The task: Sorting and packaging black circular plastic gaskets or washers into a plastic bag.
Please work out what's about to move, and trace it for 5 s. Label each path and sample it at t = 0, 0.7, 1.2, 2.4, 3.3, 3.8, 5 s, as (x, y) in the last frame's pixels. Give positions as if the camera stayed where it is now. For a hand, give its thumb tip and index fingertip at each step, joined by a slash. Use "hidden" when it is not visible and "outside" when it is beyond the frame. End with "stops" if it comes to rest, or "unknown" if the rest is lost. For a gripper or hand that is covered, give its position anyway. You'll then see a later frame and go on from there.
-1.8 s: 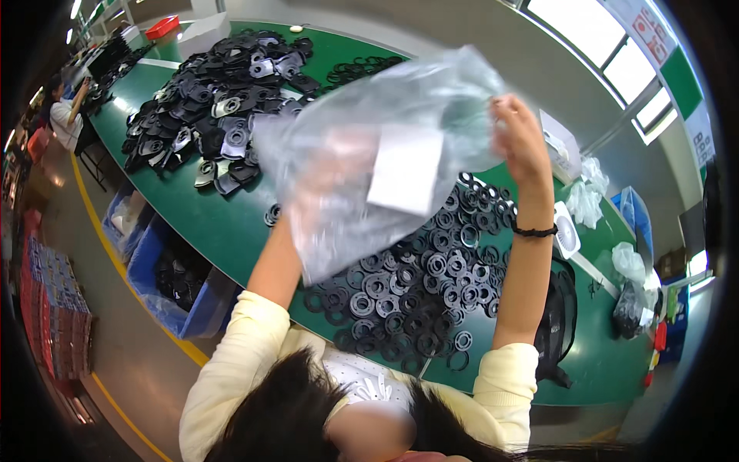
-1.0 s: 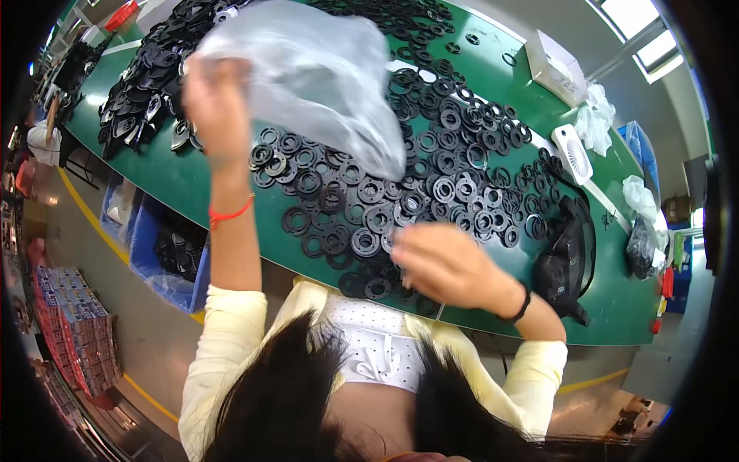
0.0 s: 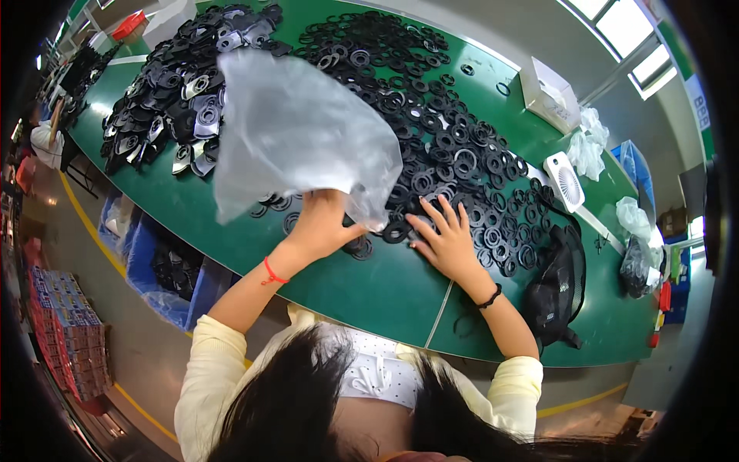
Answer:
clear plastic bag with white label: (303, 136) (196, 160) (209, 170) (167, 212) (166, 189) (185, 155) (173, 160)
left hand: (367, 221)/(343, 177) (158, 164)/(140, 159) (185, 179)/(155, 168) (268, 196)/(253, 178) (261, 161)/(257, 151) (279, 149)/(276, 133) (252, 132)/(251, 135)
right hand: (415, 244)/(412, 219) (382, 208)/(387, 202) (373, 220)/(376, 207) (328, 178)/(336, 170) (315, 135)/(321, 141) (310, 110)/(323, 106) (308, 118)/(313, 114)

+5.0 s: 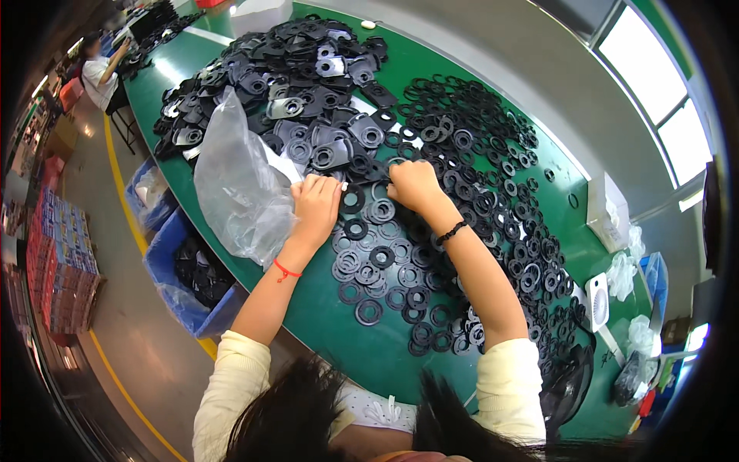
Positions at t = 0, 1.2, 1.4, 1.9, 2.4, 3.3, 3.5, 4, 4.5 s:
clear plastic bag with white label: (242, 185) (346, 220) (376, 223) (435, 251) (439, 243) (402, 232) (405, 228) (407, 228) (427, 243)
flat black washer: hidden (491, 394) (491, 394) (491, 394) (490, 392) (495, 356) (495, 356) (495, 356) hidden
thin black ring: hidden hidden hidden hidden hidden hidden hidden (519, 361) (500, 357)
left hand: (341, 187)/(338, 189) (425, 277)/(426, 266) (438, 281)/(441, 272) (470, 327)/(477, 319) (469, 325)/(479, 318) (442, 317)/(456, 301) (442, 318)/(457, 299) (451, 314)/(466, 296) (470, 339)/(478, 330)
right hand: (396, 185)/(401, 183) (531, 360)/(536, 362) (503, 398)/(510, 394) (510, 418)/(520, 404) (479, 405)/(489, 396) (518, 368)/(521, 366) (489, 407)/(495, 404) (522, 358)/(516, 359) (504, 355)/(503, 356)

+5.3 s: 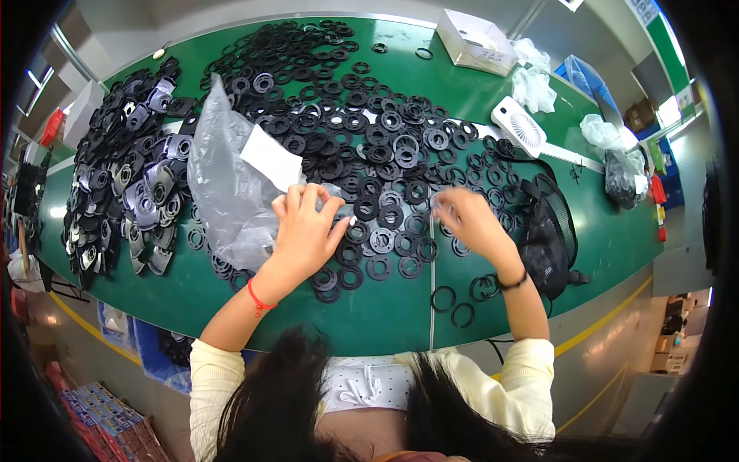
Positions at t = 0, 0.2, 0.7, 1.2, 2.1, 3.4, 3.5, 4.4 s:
clear plastic bag with white label: (239, 182) (232, 180) (228, 173) (214, 172) (211, 166) (195, 159) (198, 158) (202, 155)
left hand: (342, 223)/(340, 208) (331, 216)/(328, 201) (325, 208)/(321, 193) (311, 196)/(303, 184) (306, 216)/(303, 189) (286, 179)/(283, 157) (290, 179)/(285, 161) (289, 172)/(282, 164)
right hand: (434, 227)/(438, 210) (413, 180)/(423, 169) (549, 147)/(558, 146) (445, 180)/(451, 174) (363, 183)/(365, 180) (375, 169)/(380, 165) (394, 152)/(400, 149) (419, 139)/(412, 122)

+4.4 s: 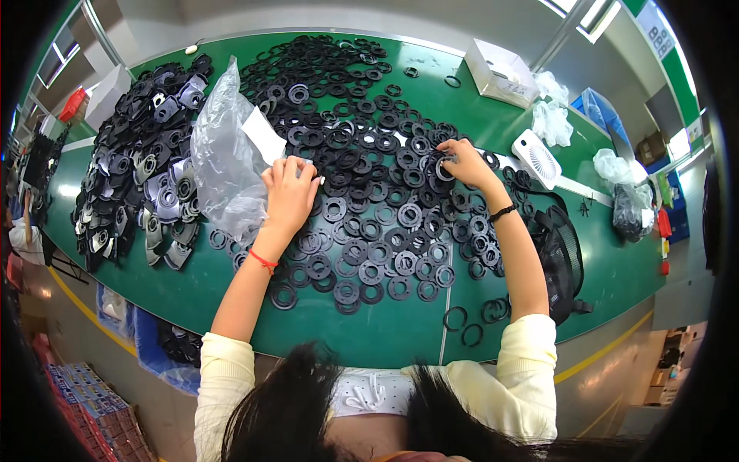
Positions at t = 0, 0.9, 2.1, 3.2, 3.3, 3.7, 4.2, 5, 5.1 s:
clear plastic bag with white label: (233, 156) (210, 145) (292, 160) (266, 182) (284, 203) (295, 211) (289, 203) (276, 193) (277, 193)
bunch of thin black rings: (445, 162) (451, 159) (438, 202) (475, 309) stops
left hand: (318, 183)/(313, 174) (291, 163)/(287, 158) (401, 205)/(401, 194) (353, 294)/(352, 263) (346, 342)/(358, 307) (347, 307)/(356, 291) (351, 293)/(355, 278) (336, 269)/(341, 260) (336, 268)/(341, 260)
right hand: (443, 164)/(438, 147) (452, 154)/(455, 149) (441, 206)/(434, 180) (477, 215)/(479, 205) (477, 212)/(480, 205) (473, 307)/(477, 299) (449, 179)/(449, 170) (451, 151)/(452, 155) (453, 146)/(454, 151)

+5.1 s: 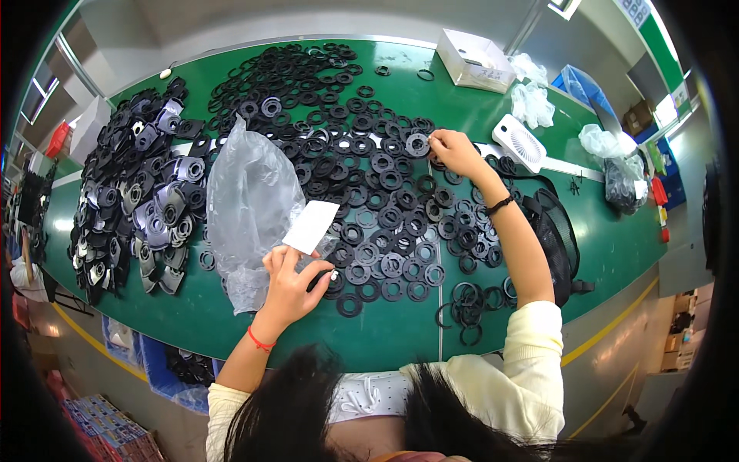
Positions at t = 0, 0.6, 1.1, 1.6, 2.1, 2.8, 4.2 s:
right hand: (429, 141)/(432, 146) (415, 150)/(420, 159) (413, 143)/(422, 144) (456, 167)/(465, 183) (445, 314)/(455, 300) (485, 224)/(492, 215) (524, 225)/(523, 220)

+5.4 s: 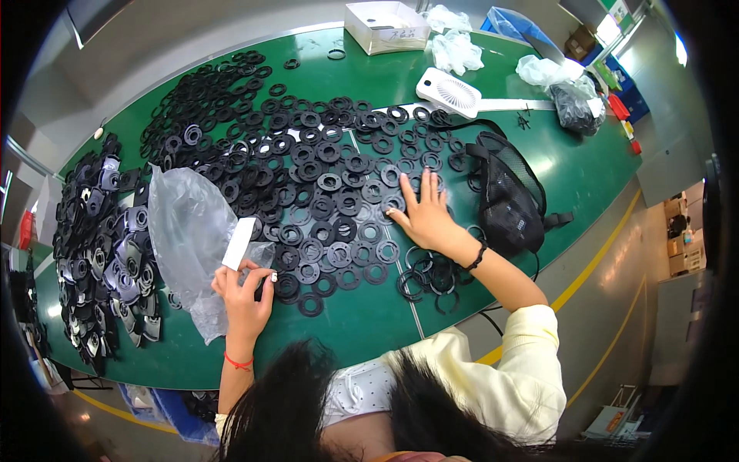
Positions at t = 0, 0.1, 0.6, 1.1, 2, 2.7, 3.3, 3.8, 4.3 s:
clear plastic bag with white label: (199, 245) (198, 244) (198, 244) (199, 246) (171, 208) (213, 169) (229, 156) (261, 147) (244, 153)
handful of black washers: hidden hidden hidden hidden hidden (344, 156) (368, 163) (337, 171) (291, 150)
left hand: (268, 282)/(269, 274) (269, 282)/(270, 274) (268, 281)/(270, 274) (267, 283)/(268, 275) (198, 229)/(189, 194) (199, 156)/(196, 151) (221, 154)/(219, 152) (282, 151)/(279, 142) (253, 146)/(255, 146)
right hand: (390, 214)/(406, 175) (376, 220)/(388, 178) (419, 187)/(446, 163) (431, 142)/(432, 127) (459, 233)/(458, 221) (341, 178)/(333, 140) (366, 163)/(355, 148) (344, 149)/(332, 150) (287, 150)/(288, 145)

